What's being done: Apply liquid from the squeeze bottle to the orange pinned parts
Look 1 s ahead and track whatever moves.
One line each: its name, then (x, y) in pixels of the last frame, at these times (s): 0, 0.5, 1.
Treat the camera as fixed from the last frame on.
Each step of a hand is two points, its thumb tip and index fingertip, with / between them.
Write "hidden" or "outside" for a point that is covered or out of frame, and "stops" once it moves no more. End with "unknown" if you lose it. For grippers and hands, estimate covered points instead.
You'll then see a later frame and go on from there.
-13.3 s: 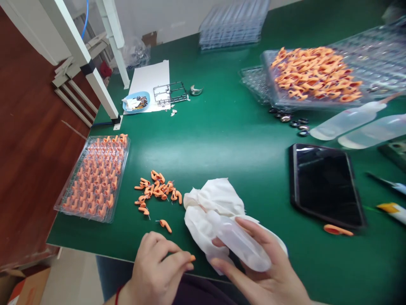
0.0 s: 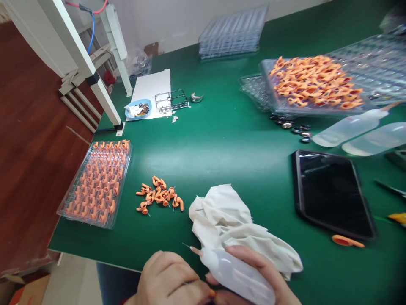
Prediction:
orange pinned part: (212, 294) outside (196, 258)
left hand: (208, 289)/(207, 290) outside (192, 259)/(197, 260)

